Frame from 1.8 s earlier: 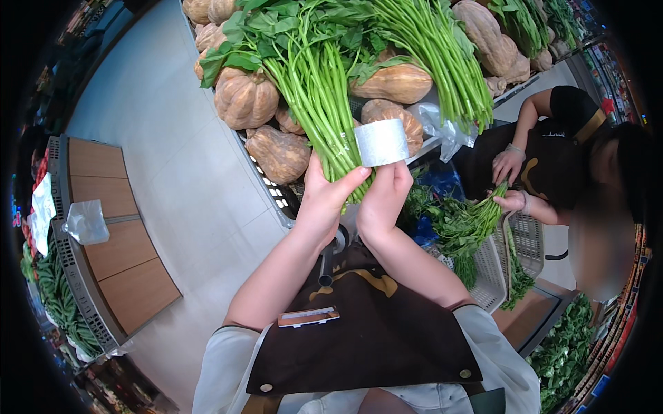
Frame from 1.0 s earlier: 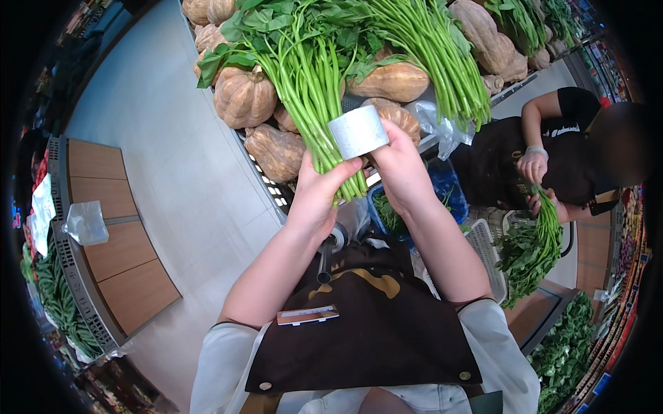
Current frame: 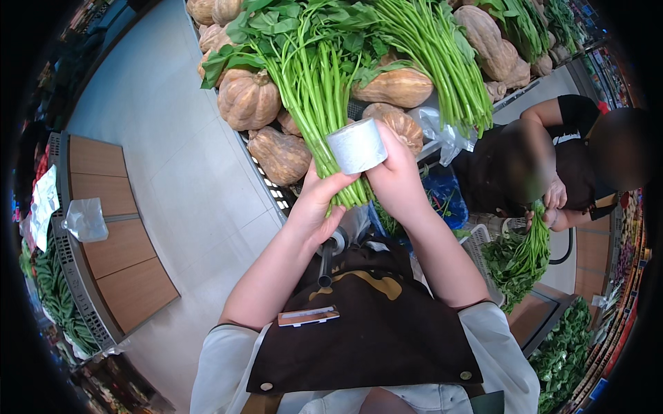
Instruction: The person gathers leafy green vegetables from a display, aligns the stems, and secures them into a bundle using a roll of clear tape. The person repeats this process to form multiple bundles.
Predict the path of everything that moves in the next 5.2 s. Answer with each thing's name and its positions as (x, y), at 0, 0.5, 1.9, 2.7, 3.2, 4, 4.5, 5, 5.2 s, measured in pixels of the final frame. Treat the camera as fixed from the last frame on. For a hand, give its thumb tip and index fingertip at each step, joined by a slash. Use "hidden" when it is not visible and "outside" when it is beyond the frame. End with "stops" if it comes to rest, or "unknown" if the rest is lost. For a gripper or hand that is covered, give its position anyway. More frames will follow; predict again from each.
roll of clear tape: (356, 147) (385, 144) hidden hidden hidden (252, 211) (372, 163) (344, 157) (334, 157)
left hand: (353, 170)/(343, 142) (351, 178)/(342, 158) (337, 199)/(311, 157) (351, 191)/(317, 158) (356, 187)/(323, 164) (335, 191)/(305, 168) (341, 198)/(317, 176) (332, 196)/(313, 170) (341, 189)/(317, 172)
right hand: (360, 149)/(358, 130) (384, 142)/(374, 120) (301, 160)/(286, 159) (300, 171)/(292, 160) (292, 174)/(289, 158) (267, 199)/(234, 179) (365, 159)/(373, 140) (328, 167)/(308, 172) (316, 157)/(298, 159)

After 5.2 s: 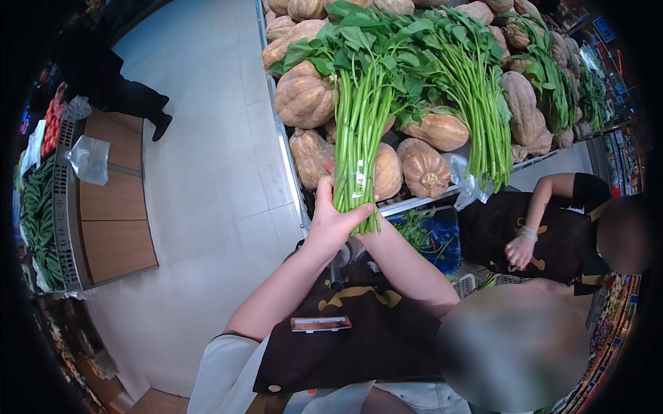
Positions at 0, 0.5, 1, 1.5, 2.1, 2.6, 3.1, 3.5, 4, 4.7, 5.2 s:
bunch of water spinach: (363, 100) (373, 101) (371, 97) (369, 99) (372, 102) (360, 105) (366, 105) (368, 130) (375, 136) stops
roll of clear tape: (367, 177) (346, 169) (332, 175) (319, 181) (307, 191) (420, 200) (383, 213) (395, 234) (412, 222) (387, 242) (385, 257)
left hand: (370, 207)/(351, 185) (379, 208)/(349, 180) (372, 209)/(336, 186) (364, 208)/(324, 197) (358, 202)/(348, 185) (351, 204)/(330, 169) (350, 173)/(353, 166) (364, 221)/(345, 187) (373, 224)/(362, 169) (387, 274)/(405, 268) (390, 273)/(411, 245)
right hand: (349, 172)/(331, 169) (396, 199)/(393, 202) (341, 177)/(337, 164) (322, 188)/(311, 183) (317, 197)/(302, 173) (407, 208)/(418, 175) (388, 209)/(374, 184) (402, 229)/(388, 207) (401, 217)/(392, 203) (384, 237)/(371, 248) (382, 249)/(369, 242)

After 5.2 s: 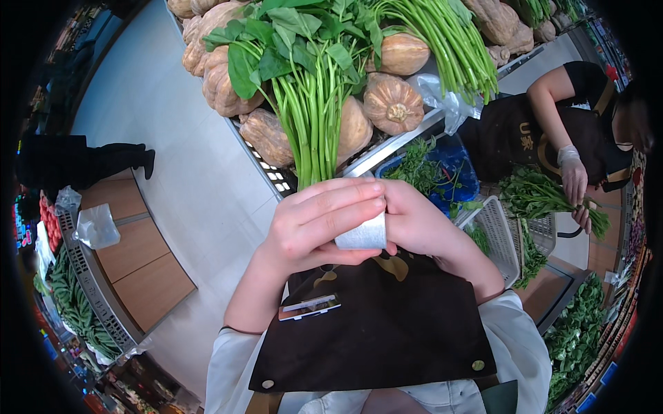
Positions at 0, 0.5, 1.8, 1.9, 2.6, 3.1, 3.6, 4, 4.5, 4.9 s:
roll of clear tape: (362, 223) (358, 224) (396, 208) (396, 208) (412, 297) (378, 251) (363, 261) (316, 255) (309, 259) (306, 261)
left hand: (374, 239)/(380, 203) (384, 245)/(385, 211) (401, 236)/(414, 214) (401, 240)/(410, 220) (275, 275)/(273, 267) (227, 269)/(228, 264) (305, 275)/(336, 224) (300, 287)/(318, 236) (287, 286)/(301, 228) (283, 294)/(286, 258)
right hand: (356, 214)/(343, 208) (351, 220)/(339, 211) (381, 209)/(363, 198) (381, 210)/(363, 200) (406, 292)/(390, 288) (384, 254)/(375, 257) (356, 254)/(327, 254) (312, 240)/(286, 251) (299, 261)/(291, 246) (305, 254)/(286, 244)

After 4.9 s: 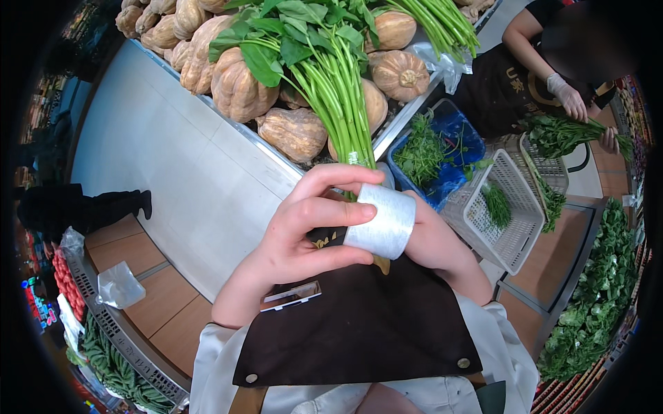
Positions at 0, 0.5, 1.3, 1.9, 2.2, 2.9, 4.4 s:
roll of clear tape: (380, 221) (388, 220) (396, 226) (392, 230) (390, 231) (389, 234) (388, 200)
left hand: (368, 263)/(371, 212) (358, 220)/(372, 167) (373, 237)/(398, 186) (366, 240)/(393, 198) (360, 248)/(392, 197) (348, 250)/(393, 192) (362, 247)/(352, 228)
right hand: (372, 221)/(349, 218) (383, 216)/(371, 206) (388, 216)/(377, 191) (387, 217)/(379, 190) (385, 220)/(379, 195) (385, 222)/(382, 199) (392, 201)/(392, 200)

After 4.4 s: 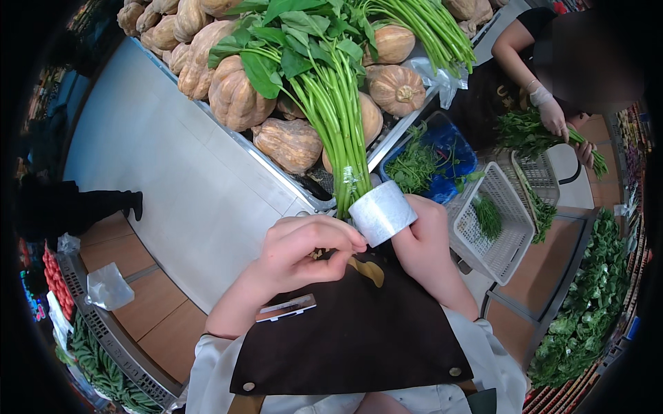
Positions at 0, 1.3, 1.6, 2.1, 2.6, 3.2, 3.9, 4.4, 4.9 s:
roll of clear tape: (382, 213) (380, 158) (373, 148) (347, 112) (386, 89) (355, 87) (350, 92) (362, 89) (368, 81)
left hand: (356, 260)/(347, 241) (358, 202)/(349, 173) (347, 186)/(349, 174) (269, 133)/(273, 119) (320, 109)/(318, 103) (301, 93)/(317, 92) (318, 97)/(310, 92) (323, 94)/(313, 88) (307, 89)/(316, 84)
right hand: (386, 214)/(386, 213) (381, 160)/(383, 159) (379, 141)/(383, 141) (344, 100)/(344, 103) (383, 90)/(380, 85) (359, 89)/(360, 72) (351, 95)/(363, 80) (364, 93)/(366, 80) (367, 85)/(366, 59)

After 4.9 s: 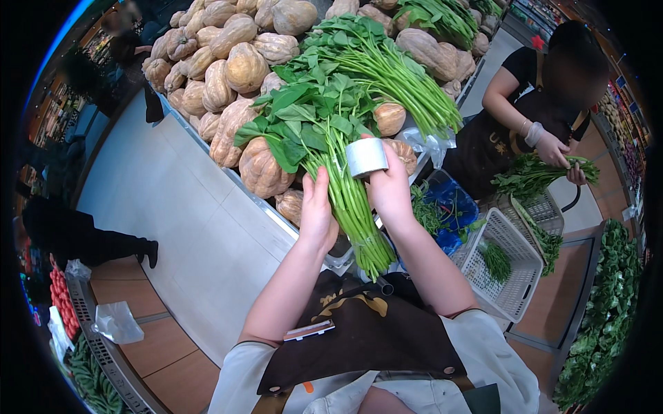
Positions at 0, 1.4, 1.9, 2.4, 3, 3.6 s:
bunch of water spinach: (329, 153) (264, 183) (253, 195) (261, 190) (284, 177) (327, 152)
roll of clear tape: (367, 157) (311, 251) (356, 165) (348, 175) (359, 179) (384, 169)
left hand: (320, 167)/(326, 161) (325, 192)/(337, 172) (321, 233)/(327, 181) (331, 236)/(327, 195) (322, 232)/(328, 192) (339, 190)/(308, 154)
right hand: (366, 161)/(364, 139) (292, 234)/(281, 196) (343, 165)/(326, 155) (338, 176)/(326, 165) (347, 175)/(339, 162) (374, 165)/(373, 150)

